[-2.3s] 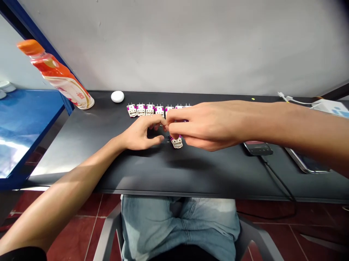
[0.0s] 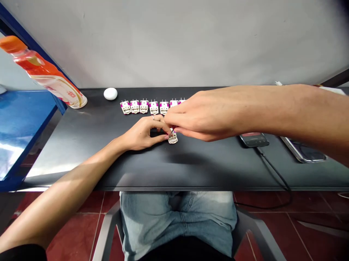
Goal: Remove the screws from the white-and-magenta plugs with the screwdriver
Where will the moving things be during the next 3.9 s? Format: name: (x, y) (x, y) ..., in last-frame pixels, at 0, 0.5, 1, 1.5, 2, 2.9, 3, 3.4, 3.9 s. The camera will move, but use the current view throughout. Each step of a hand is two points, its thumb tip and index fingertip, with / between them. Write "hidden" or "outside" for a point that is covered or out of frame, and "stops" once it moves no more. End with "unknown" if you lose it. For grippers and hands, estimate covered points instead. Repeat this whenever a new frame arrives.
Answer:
left hand: (170, 137)/(171, 137) (172, 138)/(172, 137) (170, 138)/(172, 135) (170, 142)/(169, 132) stops

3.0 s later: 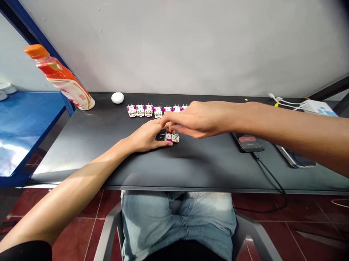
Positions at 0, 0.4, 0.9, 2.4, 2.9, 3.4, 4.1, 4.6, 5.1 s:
white-and-magenta plug: (172, 137) (172, 137) (172, 137) (171, 138) (180, 137) (195, 109) stops
white-and-magenta plug: hidden hidden hidden hidden (204, 112) (205, 112) (206, 112) (207, 129) (177, 140)
purple-handled screwdriver: (179, 131) (178, 131) (177, 131) (191, 119) (195, 105) (198, 97) (203, 108) (214, 125) (186, 111)
left hand: (173, 143)/(174, 133) (173, 143)/(174, 133) (173, 143)/(173, 135) (170, 145)/(173, 128) (170, 140)/(172, 126) (158, 123)/(161, 117) (154, 122)/(159, 121) (154, 124)/(160, 122) (157, 123)/(162, 124)
right hand: (175, 127)/(162, 128) (173, 128)/(167, 129) (174, 132)/(164, 132) (189, 122)/(184, 127) (176, 141)/(178, 136) (192, 112)/(198, 110) (199, 114)/(198, 111) (206, 131)/(205, 125) (185, 115)/(172, 109)

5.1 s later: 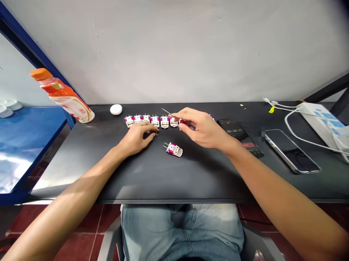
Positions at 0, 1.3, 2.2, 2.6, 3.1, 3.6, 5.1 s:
purple-handled screwdriver: (182, 121) (177, 134) (178, 131) (181, 131) (190, 126) stops
left hand: (155, 133)/(159, 133) (151, 132)/(154, 133) (152, 133)/(150, 137) (160, 130)/(153, 134) (162, 128)/(159, 129) (162, 129)/(158, 129) (181, 148)/(181, 145)
right hand: (180, 125)/(167, 119) (171, 135)/(168, 136) (175, 132)/(171, 134) (176, 131)/(174, 134) (184, 127)/(186, 127) (183, 129)/(183, 129) (180, 133)/(175, 123)

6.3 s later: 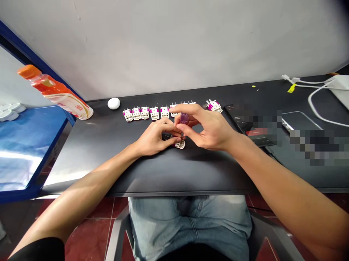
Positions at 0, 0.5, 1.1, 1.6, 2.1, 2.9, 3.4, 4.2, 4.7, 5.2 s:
white-and-magenta plug: (180, 144) (175, 142) stops
purple-handled screwdriver: (184, 120) (183, 125) (181, 123) (181, 126) (180, 122) stops
left hand: (181, 139)/(181, 139) (175, 147)/(175, 139) (174, 148)/(173, 139) (175, 148)/(172, 140) (175, 148)/(172, 139) (173, 146)/(171, 139) (173, 146)/(172, 138) (173, 147)/(170, 138) (173, 147)/(170, 138) (174, 151)/(169, 139)
right hand: (180, 124)/(166, 113) (177, 130)/(171, 119) (177, 127)/(171, 112) (177, 129)/(168, 118) (179, 126)/(168, 110) (178, 128)/(167, 112) (177, 128)/(168, 115) (176, 129)/(170, 114) (177, 129)/(169, 110) (176, 129)/(168, 110)

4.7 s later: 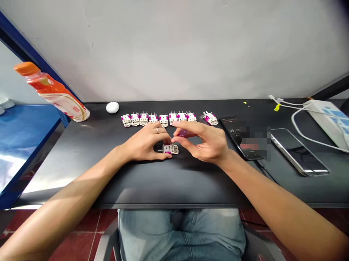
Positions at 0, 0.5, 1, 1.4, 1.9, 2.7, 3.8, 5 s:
purple-handled screwdriver: (182, 133) (181, 133) (179, 132) (181, 136) (180, 133) (185, 137) (186, 131) (190, 131)
left hand: (171, 156)/(168, 146) (172, 160)/(167, 147) (172, 160)/(164, 148) (171, 161)/(161, 149) (172, 163)/(161, 149) (171, 162)/(159, 150) (150, 129)/(154, 129) (162, 135)/(163, 133)
right hand: (177, 139)/(173, 121) (176, 139)/(171, 119) (176, 139)/(170, 116) (175, 139)/(172, 122) (176, 141)/(167, 123) (174, 139)/(174, 125) (175, 135)/(178, 130) (178, 137)/(185, 130)

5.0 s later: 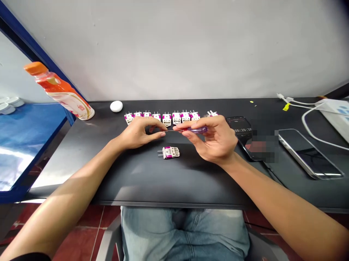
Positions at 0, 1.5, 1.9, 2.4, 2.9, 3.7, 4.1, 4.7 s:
purple-handled screwdriver: (194, 130) (193, 136) (189, 137) (185, 136) (188, 138) (183, 141) (185, 139) (183, 143)
left hand: (165, 134)/(165, 132) (178, 156)/(176, 158) (178, 156)/(175, 157) (170, 162)/(172, 149) (168, 157)/(172, 150) (170, 156)/(171, 151) stops
right hand: (181, 136)/(189, 128) (185, 143)/(177, 119) (180, 145)/(175, 126) (181, 140)/(175, 122) (178, 139)/(176, 132) (178, 145)/(175, 134) (178, 138)/(174, 127) (175, 144)/(174, 135)

